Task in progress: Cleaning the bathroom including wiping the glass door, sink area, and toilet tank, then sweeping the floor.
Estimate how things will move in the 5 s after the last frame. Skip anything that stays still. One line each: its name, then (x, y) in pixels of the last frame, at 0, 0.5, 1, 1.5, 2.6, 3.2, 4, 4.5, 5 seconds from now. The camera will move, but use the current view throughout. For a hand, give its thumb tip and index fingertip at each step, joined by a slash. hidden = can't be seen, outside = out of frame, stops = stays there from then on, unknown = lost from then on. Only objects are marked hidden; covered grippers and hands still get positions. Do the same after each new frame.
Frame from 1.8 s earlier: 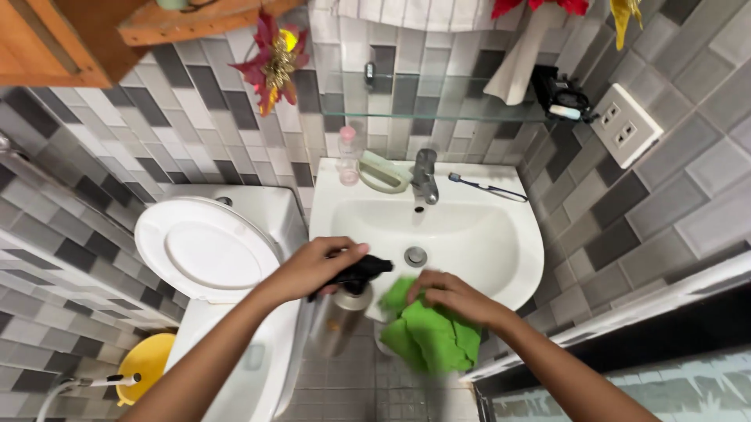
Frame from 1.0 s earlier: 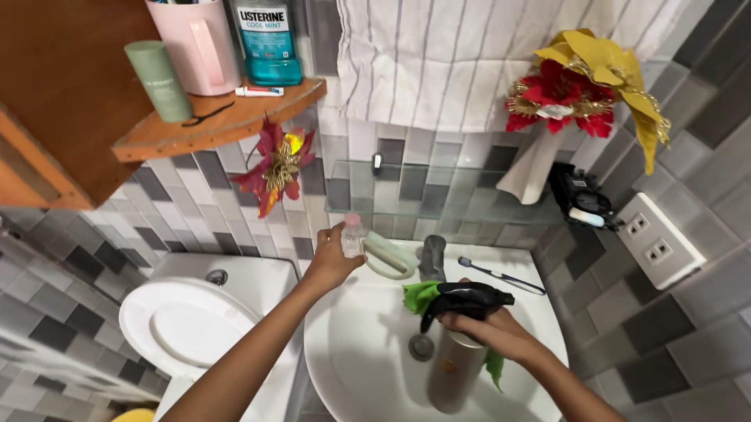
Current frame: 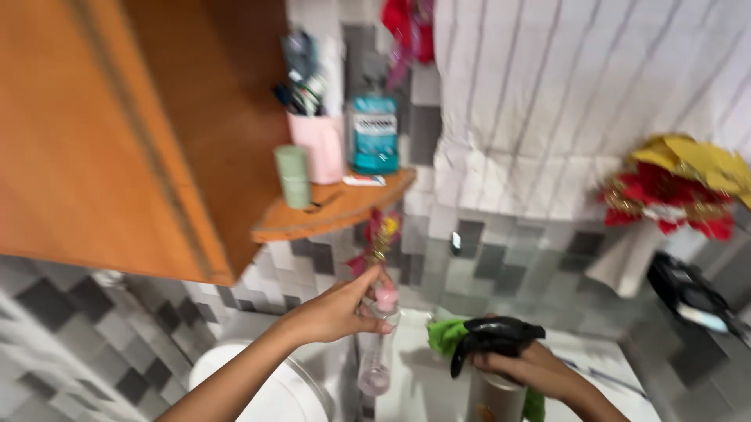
metallic spray bottle with black trigger: (498, 381) (467, 346) (497, 344) (509, 353) (600, 380) outside outside outside outside
green cleaning cloth: (446, 335) (412, 307) (446, 289) (463, 288) (645, 421) (654, 413) outside outside (614, 406)
clear bottle with pink cap: (379, 342) (338, 192) (349, 151) (347, 146) (365, 175) stops
dark blue toothbrush: (596, 376) (596, 376) (596, 376) (596, 376) (596, 376) (596, 376) (587, 370) (578, 410) (460, 379)
left hand: (393, 331)/(388, 289) (342, 161)/(329, 101) (366, 134)/(359, 87) (352, 120)/(341, 80) (485, 258)/(469, 245) (570, 381)/(565, 375) (579, 391)/(591, 361) outside/(563, 421) (477, 401)/(472, 389)
right hand: (483, 361)/(470, 340) (454, 327)/(443, 324) (489, 313)/(476, 311) (503, 314)/(490, 308) (609, 343)/(593, 334) outside outside outside outside

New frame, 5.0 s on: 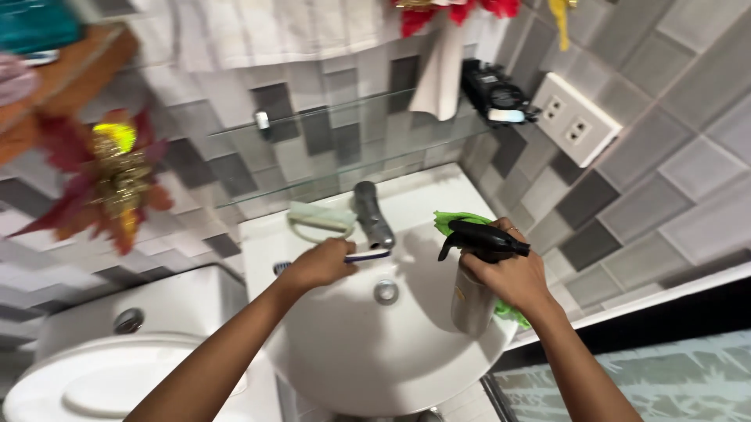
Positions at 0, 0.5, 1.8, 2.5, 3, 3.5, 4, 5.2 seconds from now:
metallic spray bottle with black trigger: (476, 284) (439, 305) outside hidden hidden hidden hidden hidden
green cleaning cloth: (458, 223) (421, 243) outside hidden hidden hidden hidden hidden
dark blue toothbrush: (334, 260) (302, 258) hidden hidden hidden hidden hidden hidden
pale green scrub brush: (320, 222) (317, 230) outside hidden hidden hidden hidden hidden
left hand: (355, 271)/(349, 262) (315, 255)/(320, 248) outside unknown
right hand: (466, 259)/(471, 242) (434, 273)/(442, 261) outside unknown

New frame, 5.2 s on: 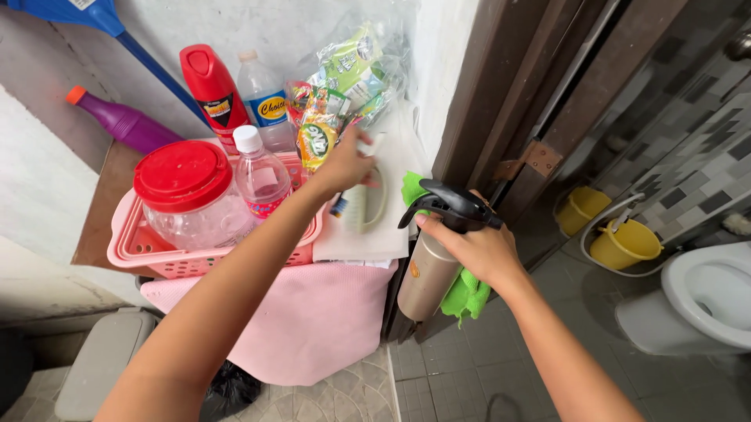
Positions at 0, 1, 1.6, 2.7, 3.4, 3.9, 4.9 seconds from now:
metallic spray bottle with black trigger: (434, 258) (436, 253) (477, 273) outside outside outside outside
green cleaning cloth: (466, 293) (468, 286) (506, 311) outside outside outside outside
dark blue toothbrush: (349, 191) (372, 226) hidden hidden hidden hidden hidden
pale green scrub brush: (365, 199) (352, 216) (356, 185) hidden hidden hidden hidden
left hand: (375, 161)/(369, 144) (382, 183)/(378, 169) (426, 233)/(431, 231) outside outside outside outside
right hand: (421, 220)/(439, 221) (424, 216)/(441, 219) (470, 240)/(480, 237) outside outside outside outside

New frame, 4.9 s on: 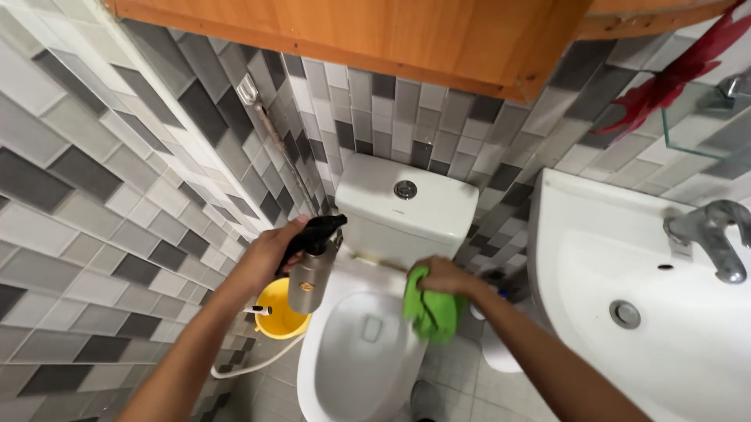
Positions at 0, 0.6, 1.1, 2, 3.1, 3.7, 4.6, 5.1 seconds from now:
metallic spray bottle with black trigger: (310, 270) (320, 273) (361, 260) (339, 266) (338, 247) (352, 251) (361, 246) (337, 251)
green cleaning cloth: (431, 307) outside (457, 245) (416, 232) (429, 178) (493, 208) (450, 193) (398, 206)
left hand: (302, 216)/(295, 256) (309, 229)/(310, 265) (358, 220)/(364, 248) (346, 230)/(348, 255) (337, 229)/(338, 248) (353, 230)/(356, 248) (353, 211)/(359, 233) (324, 223)/(333, 243)
right hand: (421, 289)/(410, 276) (391, 407)/(381, 383) (477, 217)/(478, 207) (432, 208)/(419, 210) (435, 177)/(440, 172) (491, 221)/(498, 217) (438, 209)/(447, 196) (368, 227)/(353, 207)

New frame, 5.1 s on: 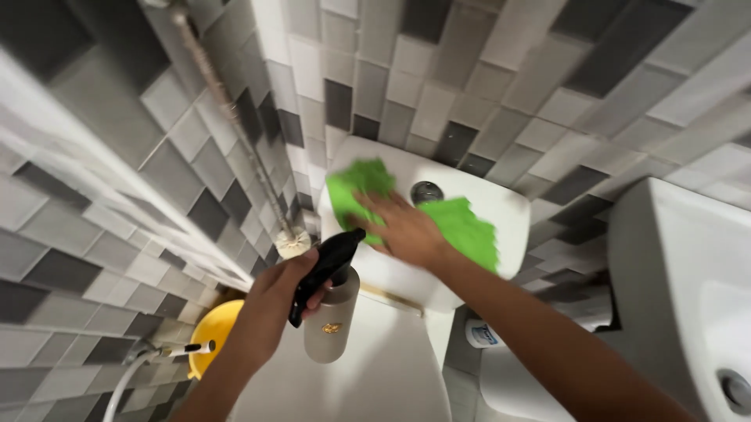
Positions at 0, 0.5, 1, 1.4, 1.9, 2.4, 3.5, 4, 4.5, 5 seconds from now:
metallic spray bottle with black trigger: (331, 305) (271, 333) (256, 347) (295, 341) (297, 348) (304, 367) (283, 333) (287, 323) (264, 336) (233, 372)
green cleaning cloth: (422, 218) (454, 245) (408, 271) (388, 251) (368, 252) (376, 253) (356, 256) (372, 271) (352, 322) (295, 410)
left hand: (307, 251)/(321, 287) (254, 282)/(272, 314) (244, 302)/(264, 332) (291, 305)/(299, 335) (291, 323)/(291, 353) (291, 376)/(303, 364) (250, 310)/(275, 345) (252, 295)/(283, 327) (219, 314)/(245, 345) (201, 350)/(221, 381)
right hand: (372, 249)/(350, 217) (433, 273)/(391, 262) (401, 262)/(371, 246) (395, 279)/(374, 258) (381, 283)/(362, 259) (382, 283)/(366, 260) (384, 262)/(361, 252) (389, 272)/(365, 256) (326, 366)/(326, 345) (332, 359)/(319, 344)

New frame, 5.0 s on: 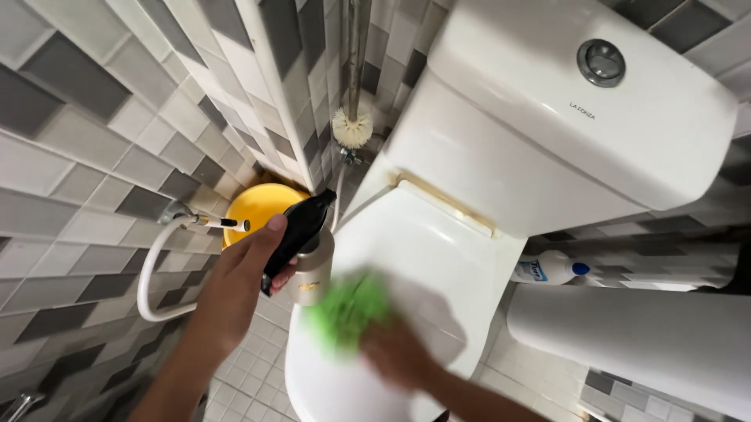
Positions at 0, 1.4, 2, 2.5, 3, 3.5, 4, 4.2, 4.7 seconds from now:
metallic spray bottle with black trigger: (309, 256) (438, 276) (428, 299) (418, 303) (419, 290) (441, 284) (435, 289) (446, 290) (492, 279)
green cleaning cloth: (350, 309) (468, 259) (432, 378) (441, 319) (431, 221) (616, 280) (431, 195) (595, 257) (740, 135)
left hand: (273, 220)/(291, 264) (418, 247)/(419, 287) (414, 285)/(411, 309) (413, 281)/(405, 298) (403, 277)/(402, 290) (438, 254)/(431, 283) (432, 265)/(434, 277) (450, 262)/(442, 283) (499, 239)/(492, 262)
right hand: (397, 265)/(381, 246) (480, 306)/(460, 290) (461, 392)/(442, 385) (416, 376)/(400, 353) (420, 253)/(404, 240) (565, 281)/(569, 280) (458, 220)/(450, 218) (515, 253)/(515, 248) (728, 179)/outside

